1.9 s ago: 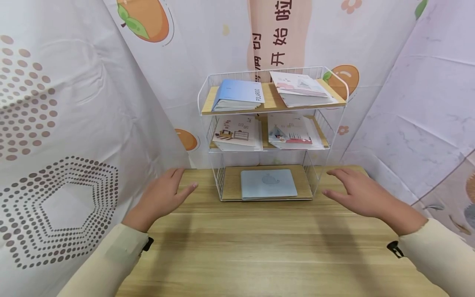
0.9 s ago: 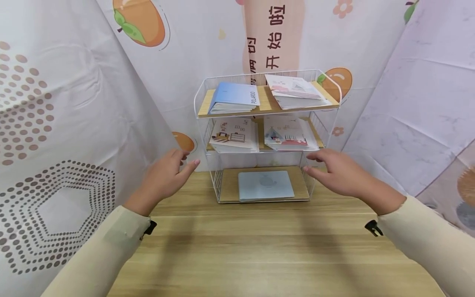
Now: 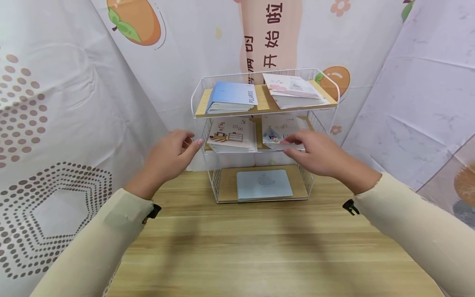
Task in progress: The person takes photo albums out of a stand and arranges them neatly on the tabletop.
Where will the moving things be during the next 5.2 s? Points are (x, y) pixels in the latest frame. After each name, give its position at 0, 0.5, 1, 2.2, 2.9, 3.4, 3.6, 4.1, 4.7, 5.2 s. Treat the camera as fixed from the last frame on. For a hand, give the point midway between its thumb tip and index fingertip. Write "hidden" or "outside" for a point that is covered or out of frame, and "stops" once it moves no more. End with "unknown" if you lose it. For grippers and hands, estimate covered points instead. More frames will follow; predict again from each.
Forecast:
blue Polaroid photo album: (232, 96) (232, 96) (232, 96) (232, 96) (230, 98) (231, 99) (231, 99) (230, 100) (230, 104) (230, 106)
left hand: (196, 139) (198, 126) (199, 116) (200, 104) (200, 106) (197, 107) (201, 107) (202, 107) (201, 112) (204, 112)
right hand: (283, 145) (272, 132) (265, 120) (249, 105) (245, 108) (253, 109) (250, 109) (246, 109) (247, 115) (247, 110)

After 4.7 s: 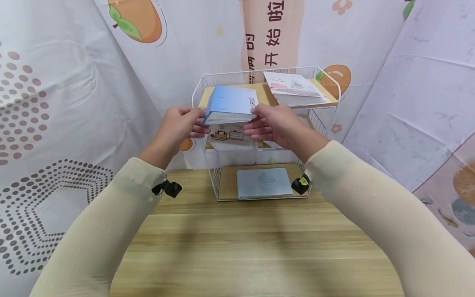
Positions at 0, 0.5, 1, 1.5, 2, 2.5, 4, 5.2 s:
blue Polaroid photo album: (231, 102) (231, 104) (231, 105) (232, 109) (231, 113) (228, 120) (223, 162) (219, 206)
left hand: (203, 110) (205, 110) (208, 113) (208, 122) (210, 127) (207, 135) (201, 179) (200, 221)
right hand: (249, 114) (248, 109) (246, 115) (245, 121) (245, 130) (242, 140) (236, 182) (229, 224)

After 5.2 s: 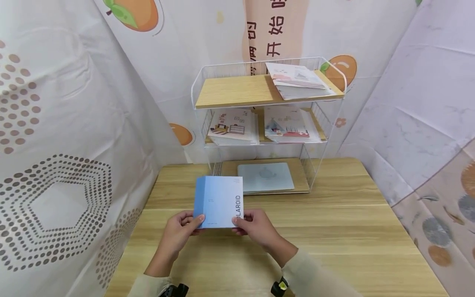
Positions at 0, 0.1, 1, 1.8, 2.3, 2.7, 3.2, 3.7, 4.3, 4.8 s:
blue Polaroid photo album: (219, 202) (219, 205) (203, 220) (185, 221) (179, 222) (178, 223) (176, 222) (176, 224) stops
left hand: (200, 218) (201, 220) (182, 233) (162, 238) (154, 241) (151, 241) (149, 241) (148, 242) (144, 246) (142, 248)
right hand: (230, 221) (230, 224) (212, 239) (193, 242) (187, 244) stops

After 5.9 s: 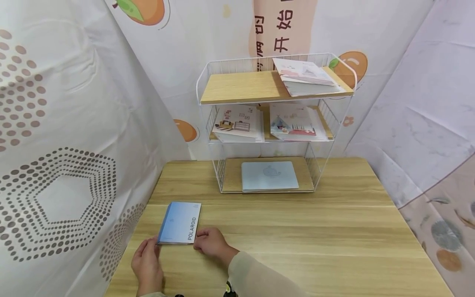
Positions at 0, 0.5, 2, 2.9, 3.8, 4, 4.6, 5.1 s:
blue Polaroid photo album: (180, 223) (181, 238) stops
left hand: (146, 241) (147, 240) (174, 208) (209, 188) (231, 166) (236, 158) (248, 131) (258, 111)
right hand: (191, 245) (193, 244) (219, 216) (236, 194) (264, 172) (272, 163) (294, 135) (318, 113)

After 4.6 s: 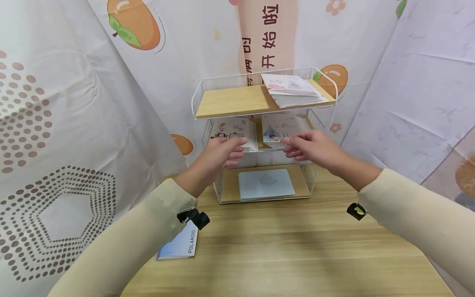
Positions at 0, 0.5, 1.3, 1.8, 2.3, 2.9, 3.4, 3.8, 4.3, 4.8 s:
left hand: (241, 140) (249, 121) (279, 105) (289, 101) (289, 98) (283, 100) (282, 101) (282, 103) (281, 108) (279, 111)
right hand: (284, 141) (304, 120) (319, 104) (325, 100) (330, 96) (320, 98) (318, 99) (319, 102) (321, 108) (321, 111)

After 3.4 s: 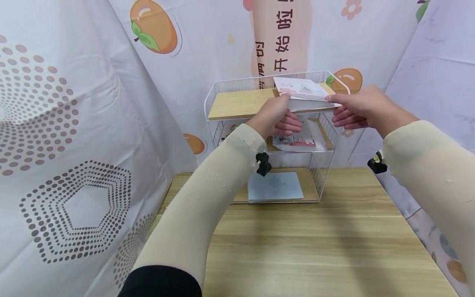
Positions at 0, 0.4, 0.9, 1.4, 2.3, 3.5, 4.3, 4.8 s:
white and pink illustrated photo album: (305, 93) (305, 93) (303, 97) (303, 98) (303, 99) (301, 107) (297, 118) (290, 125)
left hand: (293, 105) (292, 107) (291, 112) (289, 115) (288, 104) (286, 120) (279, 135) (271, 144)
right hand: (329, 104) (330, 107) (331, 113) (331, 116) (324, 105) (320, 122) (317, 138) (310, 149)

